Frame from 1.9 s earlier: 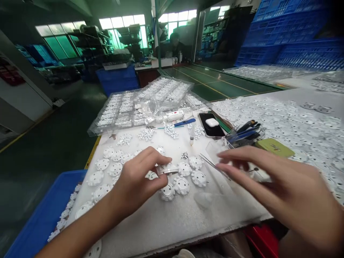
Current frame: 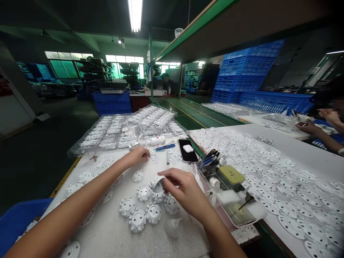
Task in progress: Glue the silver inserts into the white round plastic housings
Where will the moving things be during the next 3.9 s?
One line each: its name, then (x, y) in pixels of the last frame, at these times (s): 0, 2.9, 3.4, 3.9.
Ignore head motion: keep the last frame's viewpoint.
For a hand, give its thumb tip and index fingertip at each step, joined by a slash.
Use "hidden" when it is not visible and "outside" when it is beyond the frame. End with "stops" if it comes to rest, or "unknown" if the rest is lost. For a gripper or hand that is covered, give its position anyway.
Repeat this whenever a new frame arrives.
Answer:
white round plastic housing: (158, 183) (143, 251) (149, 251) (146, 248)
translucent glue squeeze bottle: (173, 228) hidden (194, 245) (202, 237)
left hand: (151, 159)/(151, 157) (144, 245)/(140, 241) (151, 243)/(145, 243) (148, 243)/(142, 240)

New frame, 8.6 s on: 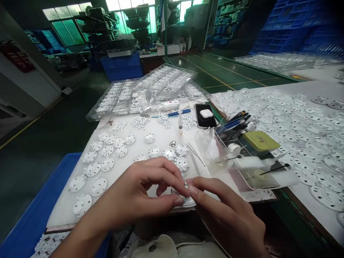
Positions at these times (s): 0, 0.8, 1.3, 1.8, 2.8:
white round plastic housing: (184, 196) (175, 197) (153, 190) (147, 191) (149, 193)
translucent glue squeeze bottle: (182, 180) (182, 180) (182, 180) (190, 187) (189, 194)
left hand: (182, 200)/(192, 196) (170, 205)/(181, 192) (153, 190)/(151, 181) (148, 184)/(146, 180) (152, 185)/(149, 180)
right hand: (198, 201)/(190, 188) (189, 203)/(184, 190) (186, 186)/(188, 174) (190, 191)/(189, 176) (186, 185)/(194, 179)

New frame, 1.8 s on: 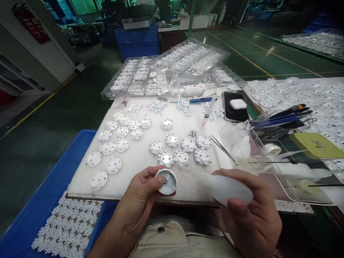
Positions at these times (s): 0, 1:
translucent glue squeeze bottle: (227, 189) (224, 196)
right hand: (226, 194)/(225, 176) (219, 185)/(232, 181)

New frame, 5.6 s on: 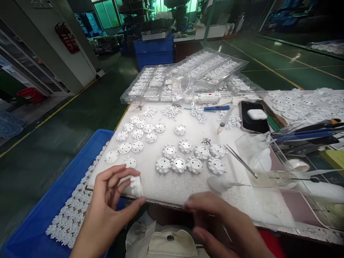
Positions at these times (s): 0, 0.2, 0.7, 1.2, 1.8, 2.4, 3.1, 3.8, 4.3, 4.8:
white round plastic housing: (137, 188) (164, 204) (175, 184) (182, 181) (192, 186) (192, 189) (179, 187) (183, 194) (189, 197) (185, 194)
translucent glue squeeze bottle: (219, 184) (219, 184) (219, 184) (219, 184) (219, 184) (219, 184) (219, 184) (272, 219) (242, 214) (251, 209)
left hand: (140, 190)/(123, 168) (163, 216)/(152, 192) (161, 125)/(159, 122) (163, 115)/(161, 116) (185, 179)/(192, 175) (185, 181)/(188, 180) (178, 190)/(175, 177) (186, 189)/(180, 183) (194, 191)/(184, 185) (189, 189)/(185, 184)
right hand: (198, 230)/(189, 209) (176, 210)/(163, 192) (179, 189)/(179, 186) (189, 187)/(190, 184) (197, 192)/(198, 182) (197, 195)/(199, 184) (212, 206)/(214, 200) (262, 218)/(275, 203) (235, 205)/(252, 206) (243, 204)/(251, 198)

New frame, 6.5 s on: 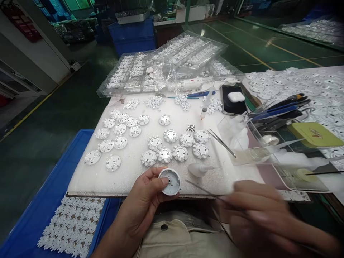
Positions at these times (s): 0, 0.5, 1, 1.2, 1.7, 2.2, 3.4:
white round plastic housing: (170, 182) (169, 184) (213, 207) (212, 201) (208, 200) (211, 194) (164, 178)
left hand: (173, 176)/(169, 172) (174, 178)/(168, 173) (203, 235)/(221, 210) (173, 135)/(177, 122) (167, 105)/(165, 105) (207, 192)/(233, 197) (167, 182)/(161, 174)

